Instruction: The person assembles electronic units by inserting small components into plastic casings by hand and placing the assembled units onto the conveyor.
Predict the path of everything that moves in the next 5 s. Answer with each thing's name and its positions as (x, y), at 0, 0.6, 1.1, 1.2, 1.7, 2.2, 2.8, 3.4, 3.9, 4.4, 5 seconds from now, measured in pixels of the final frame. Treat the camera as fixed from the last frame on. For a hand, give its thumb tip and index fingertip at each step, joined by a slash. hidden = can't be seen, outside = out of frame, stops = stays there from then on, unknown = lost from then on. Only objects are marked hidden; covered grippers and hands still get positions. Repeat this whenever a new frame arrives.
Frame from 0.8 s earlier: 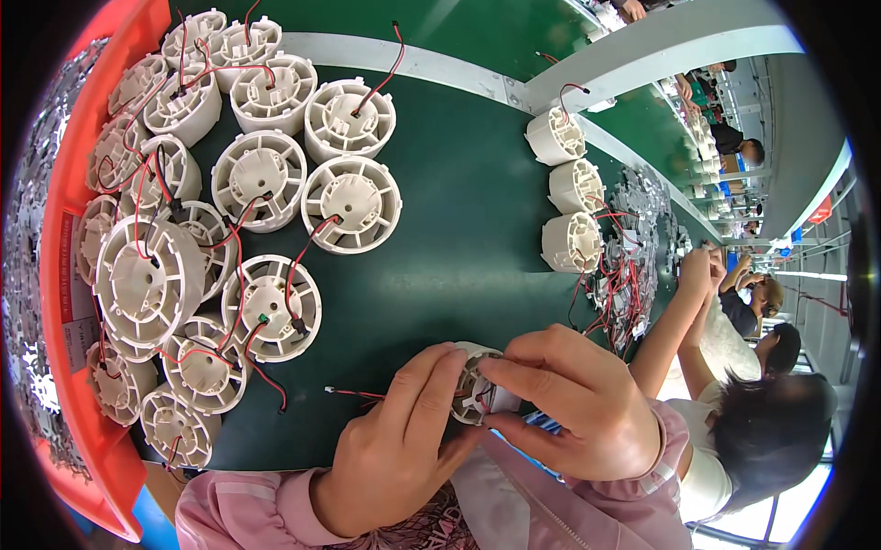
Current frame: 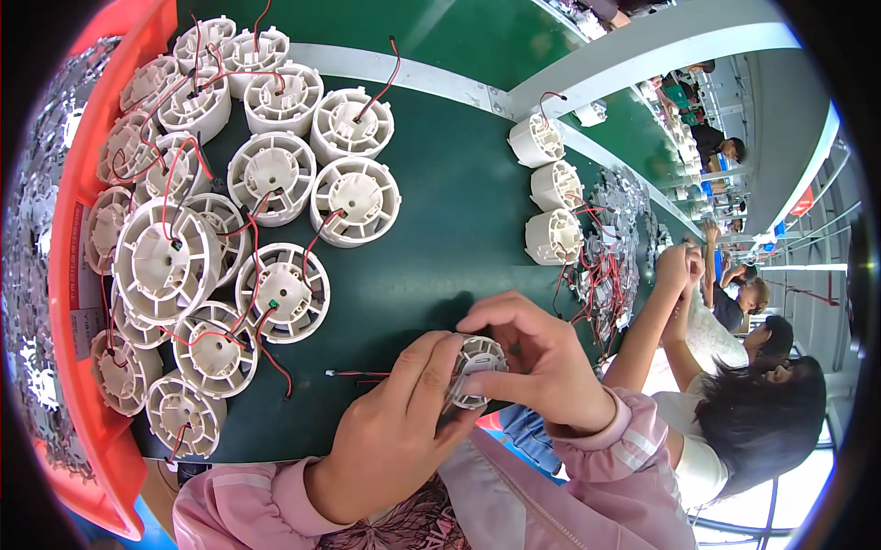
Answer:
white plastic casing with metal plate module and wires: (476, 373) (473, 372) (523, 428) (526, 454) (512, 440) (475, 437) (464, 433) (577, 241) (554, 49) stops
left hand: (464, 402)/(458, 336) (449, 408)/(453, 341) (415, 477)/(405, 448) (418, 537)/(424, 505) (425, 485)/(420, 452) (464, 449)/(470, 386) (448, 435)/(458, 378) (414, 389)/(386, 299) (401, 389)/(414, 342) (398, 404)/(415, 369) (387, 392)/(393, 345)
right hand: (483, 386)/(464, 330) (476, 372)/(453, 327) (517, 477)/(507, 385) (516, 501)/(496, 411) (492, 487)/(484, 402) (480, 483)/(492, 334) (511, 455)/(404, 362) (558, 283)/(580, 114) outside outside unknown

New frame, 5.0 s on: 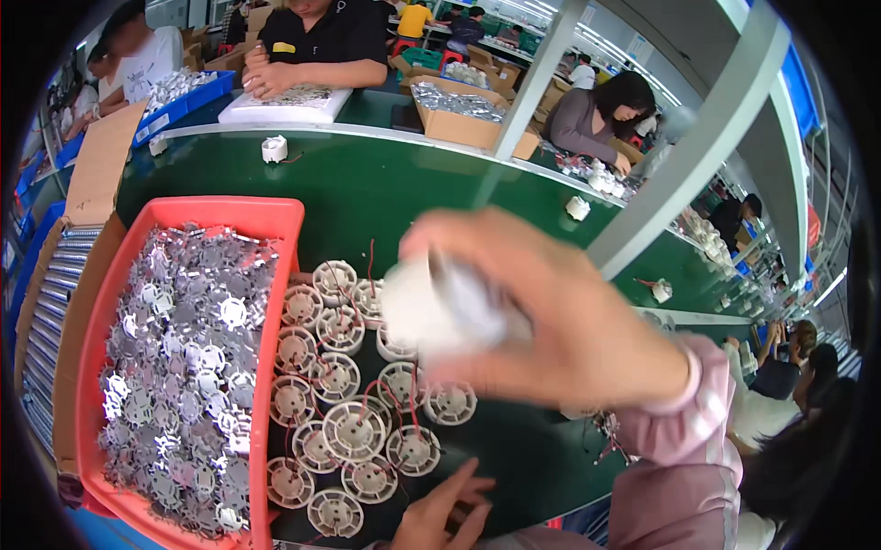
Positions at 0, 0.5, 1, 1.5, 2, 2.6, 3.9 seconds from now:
white round plastic casing with red wire: (475, 309) (568, 459) (534, 415) stops
white round plastic casing with red wire: (420, 305) (485, 510) (506, 487) (502, 504) (505, 501) (512, 486) (512, 486)
small metal plate component with red wires: hidden hidden hidden hidden hidden (626, 430) (529, 512)
left hand: (476, 504)/(482, 477) (492, 526)/(497, 489) (494, 502)/(494, 465) (476, 494)/(469, 502) (457, 491)/(450, 499) (485, 533)/(480, 509) (513, 512)/(525, 484)
right hand: (434, 374)/(412, 249) (524, 480)/(580, 412) (511, 508)/(530, 466) (509, 529)/(504, 483) (501, 524)/(504, 486) (618, 423)/(623, 412) (521, 526)/(540, 498)

